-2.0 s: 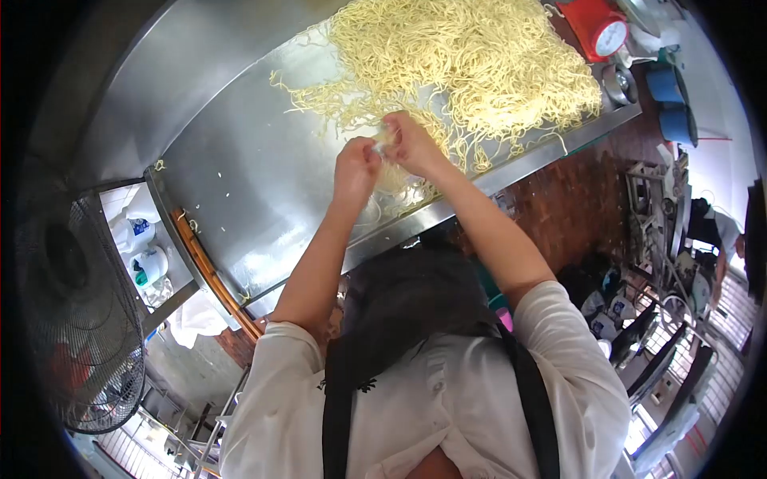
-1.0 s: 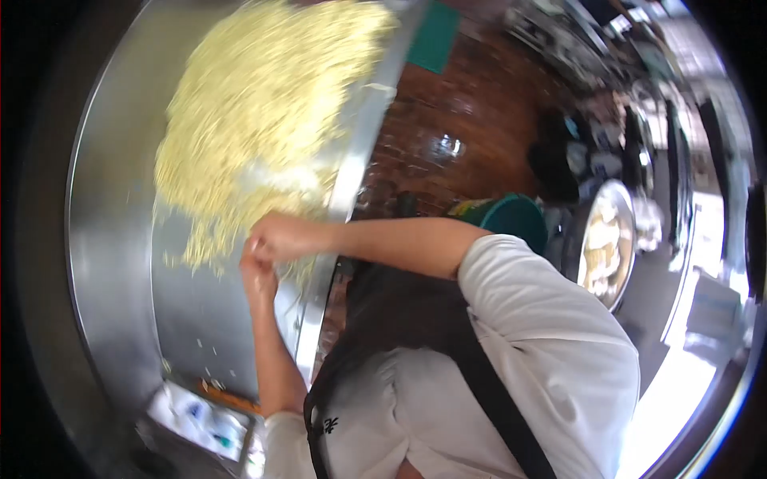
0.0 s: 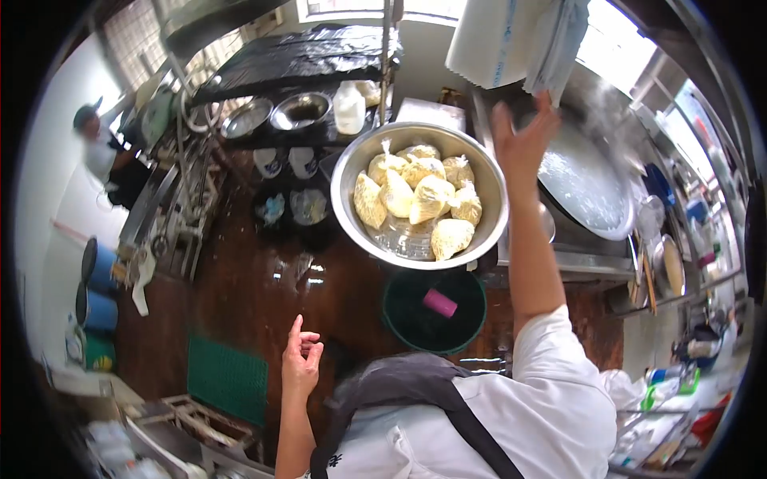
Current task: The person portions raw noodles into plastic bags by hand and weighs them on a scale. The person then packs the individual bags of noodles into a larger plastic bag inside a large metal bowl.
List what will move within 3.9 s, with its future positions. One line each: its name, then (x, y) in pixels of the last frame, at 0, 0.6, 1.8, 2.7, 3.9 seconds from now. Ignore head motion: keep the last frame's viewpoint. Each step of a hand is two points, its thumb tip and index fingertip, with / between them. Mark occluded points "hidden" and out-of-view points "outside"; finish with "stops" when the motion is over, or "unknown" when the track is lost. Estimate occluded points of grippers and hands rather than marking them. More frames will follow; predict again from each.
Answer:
small bag of noodles: (430, 200) (409, 229) (409, 229) (409, 229) (415, 216)
large clear plastic bag: hidden hidden (460, 34) (334, 143) (335, 172)
left hand: (320, 345)/(300, 317) (302, 240)/(309, 206) (406, 108)/(406, 103) (339, 121)/(340, 125) (312, 166)/(309, 164)
right hand: (495, 111)/(528, 95) (528, 66)/(535, 69) (459, 47)/(475, 50) (363, 142)/(365, 145) (401, 226)/(405, 223)

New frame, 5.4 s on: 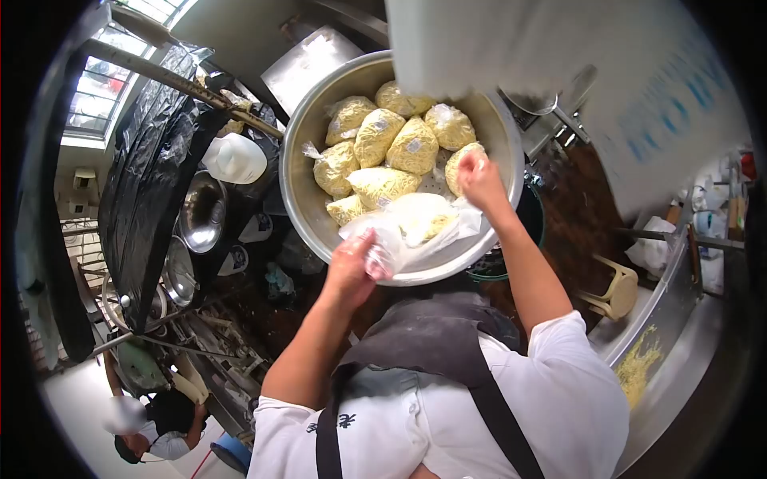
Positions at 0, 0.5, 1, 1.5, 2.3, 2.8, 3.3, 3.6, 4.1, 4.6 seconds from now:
large clear plastic bag: (413, 230) (412, 215) (379, 228) (391, 234) (368, 203) (367, 211) (371, 215) (373, 218) (378, 215) (373, 219)
small bag of noodles: (464, 168) (452, 165) (404, 219) hidden hidden hidden hidden hidden hidden hidden
small bag of noodles: (383, 186) (383, 186) (368, 182) (401, 175) (336, 204) stops
small bag of noodles: (412, 146) (412, 146) (412, 146) (412, 146) (409, 140) (411, 149) (387, 163) (370, 169) (403, 195) (403, 195)
small bag of noodles: (451, 126) (451, 126) (451, 126) (451, 126) (451, 126) (451, 126) (451, 126) (451, 126) (451, 126) (422, 144)
left hand: (365, 225)/(376, 234) (367, 217)/(378, 208) (366, 239)/(364, 219) (338, 235)/(355, 229) (372, 230)/(377, 220) (378, 268)/(383, 248) (381, 260)/(382, 242) (356, 243)/(363, 223) (333, 226)/(341, 206) (329, 215)/(335, 199)
right hand: (453, 179)/(460, 171) (464, 151)/(459, 145) (375, 189)/(372, 158) (413, 158)/(400, 168) (397, 144)/(425, 118) (400, 149)/(422, 120) (390, 145)/(400, 145) (387, 141)/(370, 150) (406, 149)/(407, 132) (430, 118)/(430, 125)

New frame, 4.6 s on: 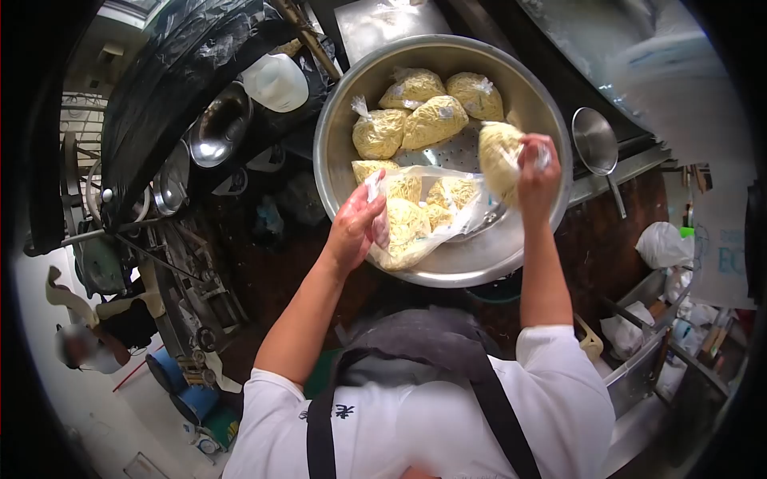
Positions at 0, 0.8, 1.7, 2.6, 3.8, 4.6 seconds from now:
large clear plastic bag: (422, 216) (434, 215) (457, 197) (449, 176) (438, 175) (472, 188)
small bag of noodles: (501, 160) (453, 181) (453, 181) hidden hidden hidden
small bag of noodles: (434, 122) (434, 122) (425, 129) (449, 162) hidden hidden
small bag of noodles: (379, 133) (379, 133) (379, 133) (379, 133) (436, 166) hidden
left hand: (379, 194)/(385, 174) (411, 213)/(418, 201) (423, 208)/(430, 215) (394, 150)/(406, 145) (368, 170)/(389, 170) (481, 180)/(483, 172)
right hand: (524, 141)/(517, 146) (487, 190)/(488, 193) (418, 107)/(428, 91) (462, 155)/(460, 158) (410, 193)/(402, 185) (556, 175)/(550, 175)

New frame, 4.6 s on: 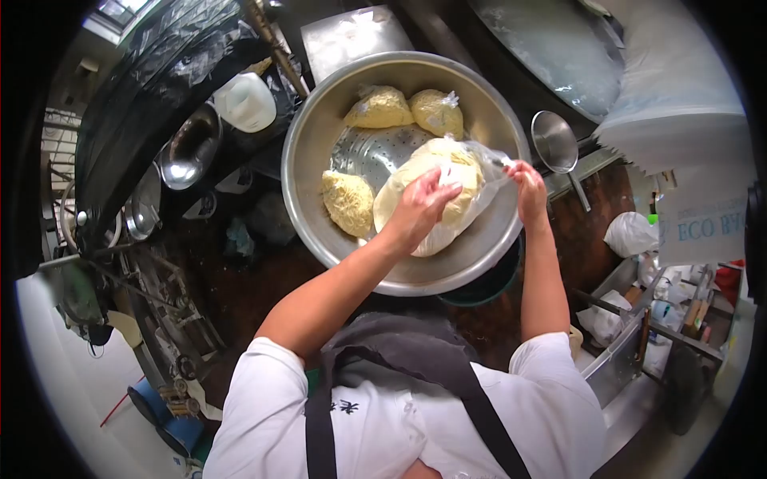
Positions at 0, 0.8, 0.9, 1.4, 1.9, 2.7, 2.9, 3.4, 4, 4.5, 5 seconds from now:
large clear plastic bag: (437, 194) (460, 198) (451, 196) (436, 186) (443, 196) (446, 199) (438, 200) (448, 198) (450, 203) (460, 190) (471, 167)
small bag of noodles: (437, 113) (437, 113) (437, 113) (442, 118) (462, 166) (471, 191) (457, 183) (495, 187) (485, 191) (486, 179) (497, 163)
left hand: (446, 185)/(448, 177) (412, 181)/(426, 177) (406, 180)/(419, 176) (395, 183)/(410, 179) (396, 172)/(412, 170) (401, 197)/(412, 187) (410, 210)/(420, 197) (401, 199)/(414, 188) (398, 200)/(412, 190) (427, 178)/(436, 167) (449, 125)/(455, 126)
right hand: (516, 175)/(511, 176) (532, 170)/(530, 181) (517, 163)/(523, 164) (449, 104)/(455, 106) (499, 171)/(505, 171) (502, 166)/(502, 167) (470, 162)/(484, 146) (514, 184)/(514, 161) (504, 183)/(505, 181) (532, 155)/(538, 140) (545, 178)/(553, 169)

